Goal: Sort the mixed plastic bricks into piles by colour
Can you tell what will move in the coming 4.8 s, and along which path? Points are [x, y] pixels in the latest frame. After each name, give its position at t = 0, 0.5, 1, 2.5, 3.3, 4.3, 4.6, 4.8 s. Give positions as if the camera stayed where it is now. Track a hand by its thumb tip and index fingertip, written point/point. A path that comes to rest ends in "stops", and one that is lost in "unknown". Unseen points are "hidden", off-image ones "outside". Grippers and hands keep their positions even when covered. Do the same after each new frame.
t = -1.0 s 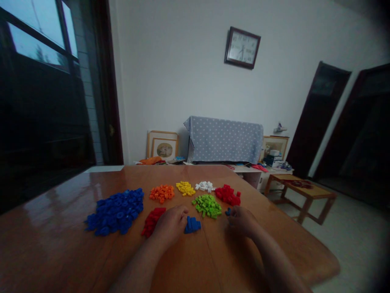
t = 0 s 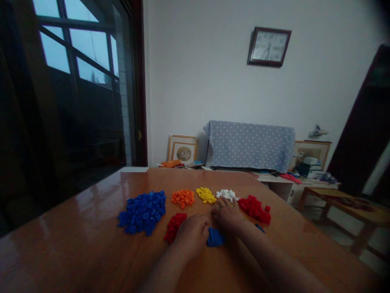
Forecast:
left hand: [206, 229]/[208, 231] [209, 229]/[209, 229] [206, 227]/[207, 228] [211, 242]/[216, 232] [214, 242]/[215, 231] [212, 245]/[215, 232] [215, 250]/[217, 230] [215, 250]/[218, 231]
right hand: [216, 215]/[213, 212] [219, 215]/[215, 214] [220, 214]/[216, 212] [227, 249]/[218, 237] [224, 249]/[218, 237] [227, 241]/[215, 235] [230, 239]/[216, 229] [233, 244]/[221, 230]

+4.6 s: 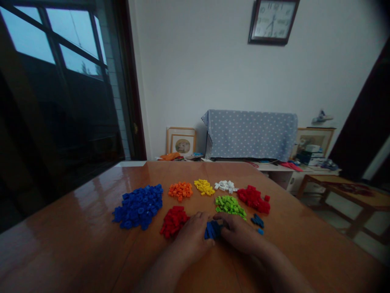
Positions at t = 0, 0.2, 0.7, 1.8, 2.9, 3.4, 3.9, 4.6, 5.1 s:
right hand: [226, 231]/[213, 221] [229, 235]/[217, 222] [233, 240]/[221, 230] [225, 238]/[218, 230] [228, 236]/[221, 230] [226, 230]/[219, 225] [227, 235]/[218, 223] [225, 227]/[222, 226] [226, 231]/[223, 232]

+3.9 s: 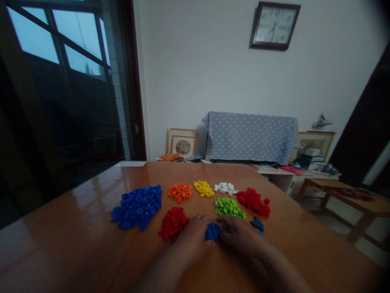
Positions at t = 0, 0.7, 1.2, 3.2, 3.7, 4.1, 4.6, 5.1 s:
left hand: [212, 244]/[214, 224] [208, 241]/[213, 225] [208, 240]/[212, 231] [209, 225]/[211, 215] [209, 224]/[211, 216] [208, 226]/[211, 218] stops
right hand: [226, 237]/[217, 225] [225, 230]/[221, 228] [226, 233]/[222, 234] unknown

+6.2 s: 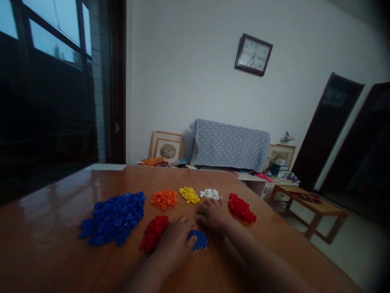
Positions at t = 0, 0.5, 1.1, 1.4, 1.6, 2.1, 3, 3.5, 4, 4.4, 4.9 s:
small bunch of teal bricks: [241, 234] [241, 234] [241, 234] [236, 229] [240, 228] [239, 241] [215, 278] outside outside outside outside
left hand: [194, 238]/[195, 232] [197, 243]/[196, 238] [199, 246]/[200, 240] [199, 245]/[200, 238] [200, 246]/[201, 238] [203, 247]/[204, 241] outside/[216, 279] outside/[200, 289] outside/[218, 286] outside outside
right hand: [199, 217]/[200, 210] [204, 213]/[202, 212] [238, 212]/[237, 217] [236, 226]/[240, 231] [234, 226]/[240, 230] [236, 243]/[239, 245] [219, 286]/[213, 280] [220, 281]/[211, 270] [218, 285]/[212, 274] outside outside/[194, 291]

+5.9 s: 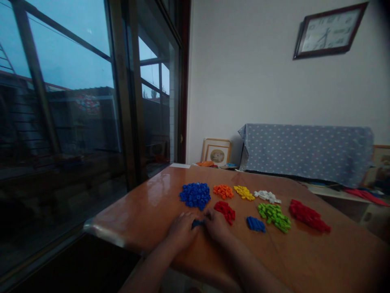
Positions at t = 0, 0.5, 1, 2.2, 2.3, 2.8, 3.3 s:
small bunch of teal bricks: [197, 223] [197, 223] [196, 216] [199, 213] stops
left hand: [196, 229]/[200, 224] [193, 227]/[198, 219] [193, 222]/[196, 216] [200, 217]/[200, 213] [200, 217]/[200, 213] [202, 216]/[203, 212] [194, 215]/[194, 209]

